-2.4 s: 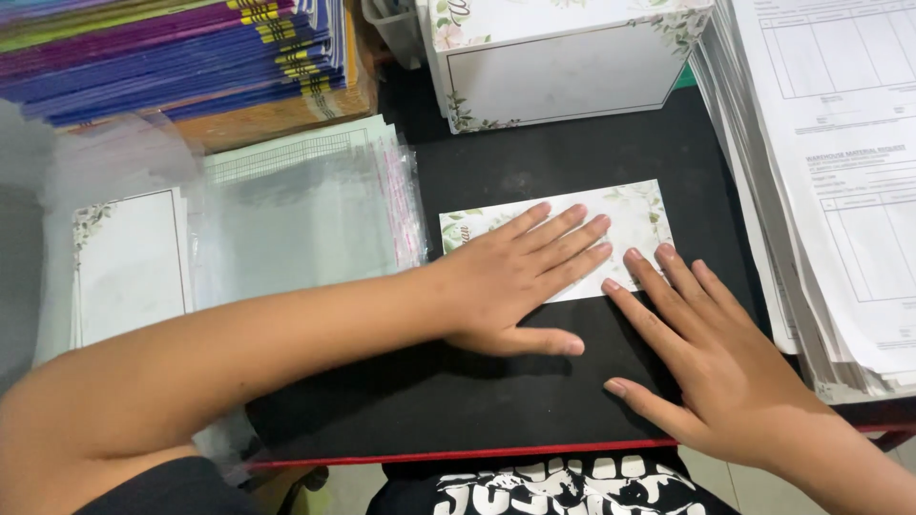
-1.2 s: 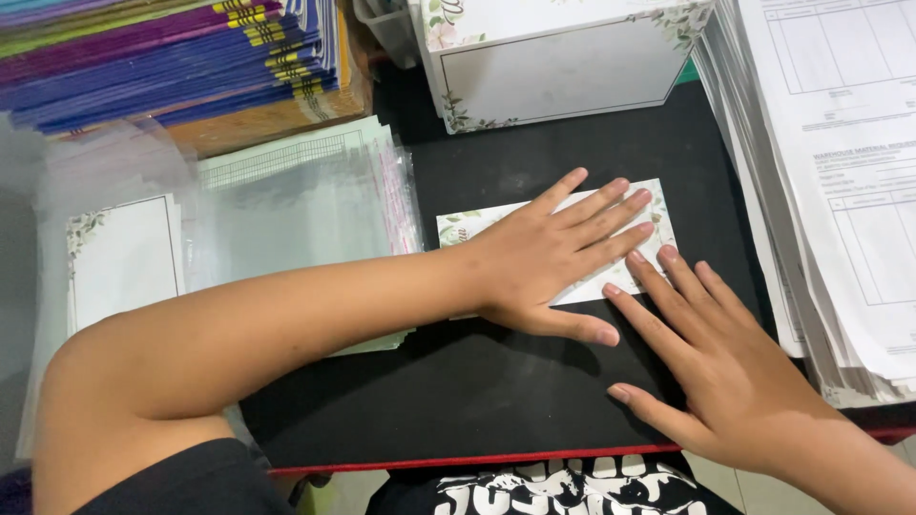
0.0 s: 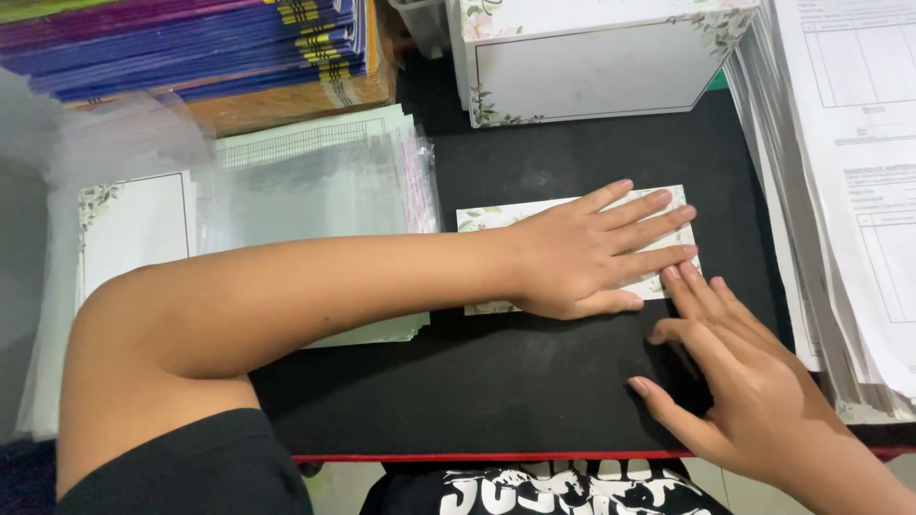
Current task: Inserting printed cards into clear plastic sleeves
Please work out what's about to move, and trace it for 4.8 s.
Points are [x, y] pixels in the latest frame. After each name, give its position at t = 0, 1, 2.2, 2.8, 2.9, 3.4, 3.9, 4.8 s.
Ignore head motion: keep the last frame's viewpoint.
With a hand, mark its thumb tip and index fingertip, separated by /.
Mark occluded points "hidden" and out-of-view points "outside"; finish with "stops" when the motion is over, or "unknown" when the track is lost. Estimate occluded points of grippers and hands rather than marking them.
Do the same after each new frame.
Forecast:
left hand: [640, 306]/[693, 249] [539, 303]/[542, 211] [594, 305]/[617, 228] [529, 331]/[492, 219] [526, 328]/[483, 218] [525, 333]/[470, 233] [522, 330]/[469, 229] [605, 356]/[652, 254]
right hand: [639, 387]/[655, 340] [624, 414]/[619, 305] [633, 403]/[639, 297] [629, 415]/[642, 299] [630, 405]/[640, 294] [635, 395]/[656, 286] [634, 395]/[654, 287] [630, 403]/[630, 302]

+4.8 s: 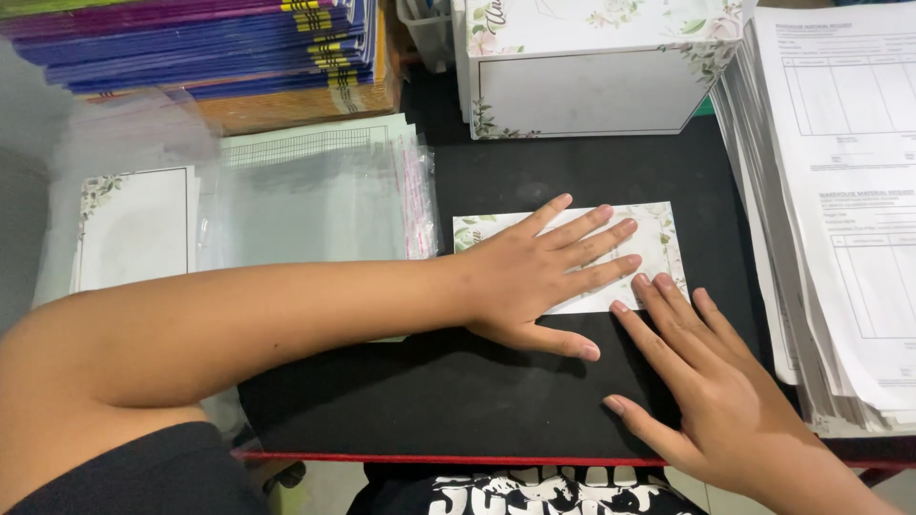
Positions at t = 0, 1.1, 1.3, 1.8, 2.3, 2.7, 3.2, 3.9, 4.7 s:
left hand: [593, 357]/[641, 261] [552, 402]/[585, 290] [554, 430]/[576, 309] [553, 441]/[576, 318] [500, 429]/[521, 319] [482, 447]/[489, 328] [602, 435]/[655, 347] [543, 430]/[590, 319] [485, 448]/[496, 323]
right hand: [615, 403]/[619, 304] [611, 417]/[645, 283] [613, 407]/[645, 281] [611, 408]/[634, 291] [618, 395]/[649, 287] [616, 395]/[644, 285] [633, 406]/[708, 270] [616, 413]/[620, 299] [628, 383]/[654, 305]

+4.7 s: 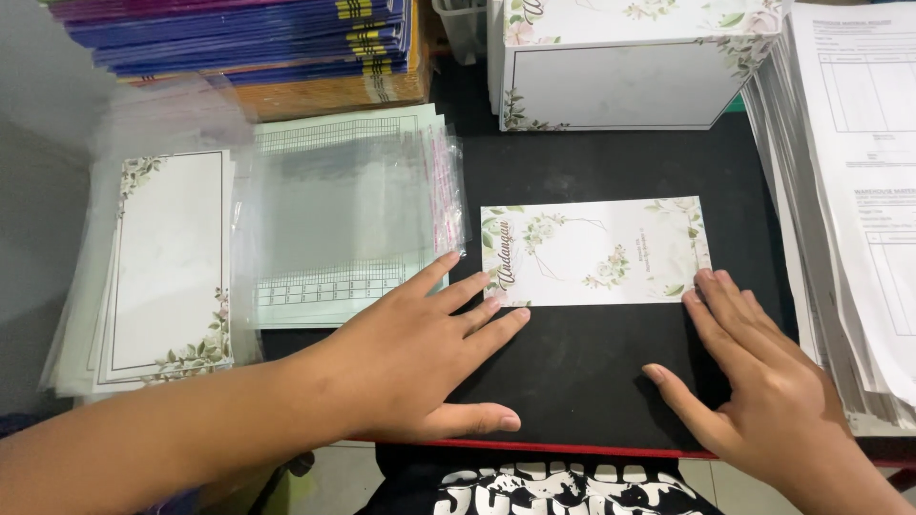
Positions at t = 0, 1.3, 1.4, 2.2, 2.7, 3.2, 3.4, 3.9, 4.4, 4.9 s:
white floral invitation card: [595, 252] [647, 237] [652, 236] [616, 275] stops
left hand: [515, 429]/[525, 309] [582, 292]/[591, 270] [576, 277]/[565, 289] [568, 402]/[601, 308] [508, 413]/[528, 311] [512, 403]/[554, 302] [500, 423]/[539, 310] [541, 427]/[583, 319] [524, 333]/[530, 227] [642, 334]/[679, 258]
right hand: [654, 373]/[683, 295] [638, 365]/[644, 271] [640, 364]/[644, 273] [626, 402]/[603, 313] [667, 411]/[686, 303] [641, 412]/[641, 306] [674, 406]/[685, 309] [617, 420]/[610, 315] [653, 416]/[668, 305] [664, 375]/[702, 260]

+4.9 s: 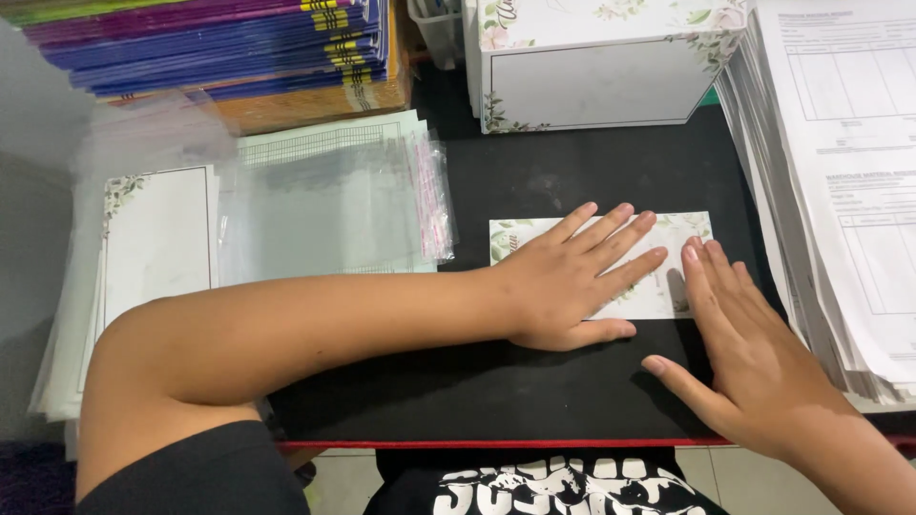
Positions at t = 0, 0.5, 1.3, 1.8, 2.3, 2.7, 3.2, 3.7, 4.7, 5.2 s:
white floral invitation card: [605, 266] [605, 266] [595, 239] [598, 220] [601, 213] [592, 191] [586, 185] stops
left hand: [631, 328]/[663, 251] [551, 393]/[581, 310] [517, 287]/[517, 272] [518, 268]/[516, 254] [524, 242]/[503, 249] [511, 228]/[492, 250] [515, 257]/[487, 233] [391, 258]/[371, 240] [385, 255]/[373, 250] [384, 252]/[360, 262]
right hand: [653, 367]/[684, 252] [656, 360]/[640, 280] [681, 294]/[644, 256] [607, 314]/[632, 279] [616, 304]/[643, 284] [609, 313]/[629, 244] [608, 316]/[615, 247] [611, 384]/[582, 320] [596, 276]/[578, 258] [596, 275]/[578, 257]

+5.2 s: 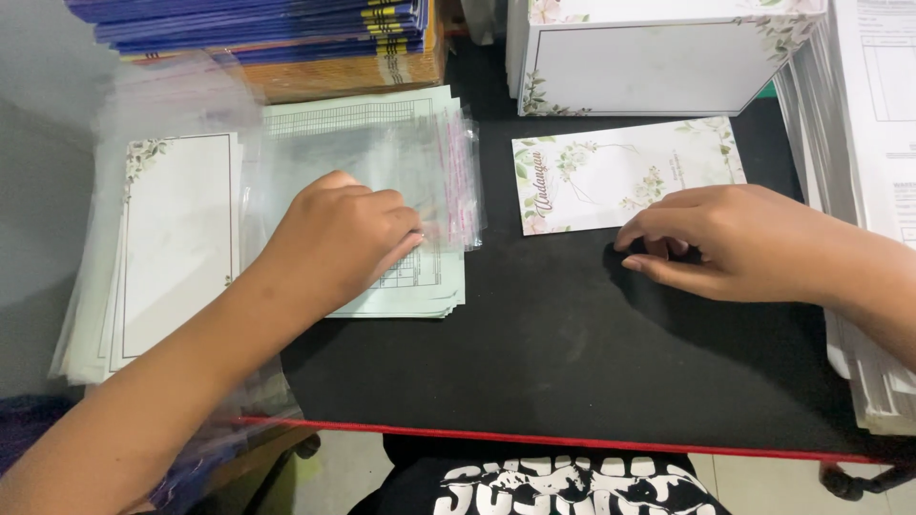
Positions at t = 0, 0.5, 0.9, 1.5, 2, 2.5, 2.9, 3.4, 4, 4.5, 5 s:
white floral invitation card: [628, 176] [628, 176] [628, 176] [628, 176] [628, 176] [628, 176] [634, 178] [638, 200] [641, 201] [642, 205] [643, 212]
clear plastic sleeve: [361, 189] [358, 190] [356, 192] [518, 255] [516, 237] [537, 209] [530, 212] [509, 218] stops
left hand: [414, 235]/[390, 244] [403, 221]/[392, 227] [383, 197]/[380, 204] [562, 306]/[531, 320] [556, 289]/[542, 292] [561, 321]/[577, 257] [552, 293]/[544, 264] [526, 277]/[545, 246] [541, 277]/[538, 248] stops
right hand: [637, 274]/[617, 254] [635, 276]/[619, 257] [634, 280]/[616, 260] [677, 184]/[611, 178] [641, 230]/[617, 208] [665, 186]/[646, 145] [663, 195]/[664, 136] [646, 219]/[706, 142] [647, 224]/[706, 177] [643, 221]/[687, 168] [643, 209]/[678, 176]

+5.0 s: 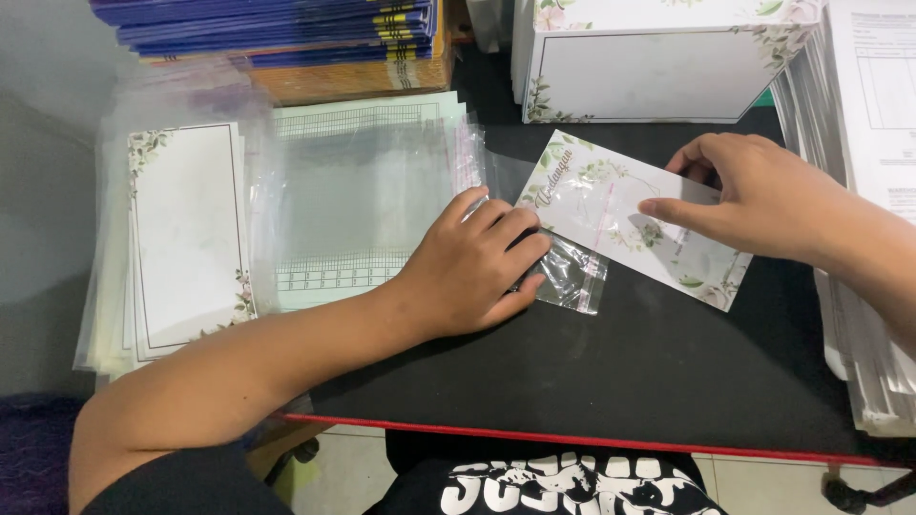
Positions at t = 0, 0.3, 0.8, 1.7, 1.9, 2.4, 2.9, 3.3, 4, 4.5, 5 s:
white floral invitation card: [641, 215] [641, 216] [641, 221] [660, 222] [681, 149] [717, 169] [697, 196] [722, 254] [751, 323] [728, 331] [728, 320]
clear plastic sleeve: [507, 217] [507, 218] [508, 217] [508, 216] [510, 215] [526, 217] [521, 217] [519, 215] [513, 211] [500, 204] [497, 202]
left hand: [539, 275]/[535, 247] [538, 274]/[536, 248] [542, 277]/[539, 245] [540, 275]/[542, 243] [540, 277]/[552, 223] [534, 288]/[564, 268] [548, 277]/[543, 261] [544, 272]/[546, 261] [538, 249]/[555, 241] [539, 263]/[551, 258] [545, 270]/[550, 261]
right hand: [641, 210]/[675, 180] [640, 212]/[675, 189] [632, 240]/[670, 176] [646, 196]/[665, 210] [717, 129]/[708, 129] [753, 119]/[735, 43] [718, 128]/[694, 101] [703, 168]/[659, 152] [675, 259]/[622, 262] [672, 244]/[612, 236] [672, 233]/[615, 221]

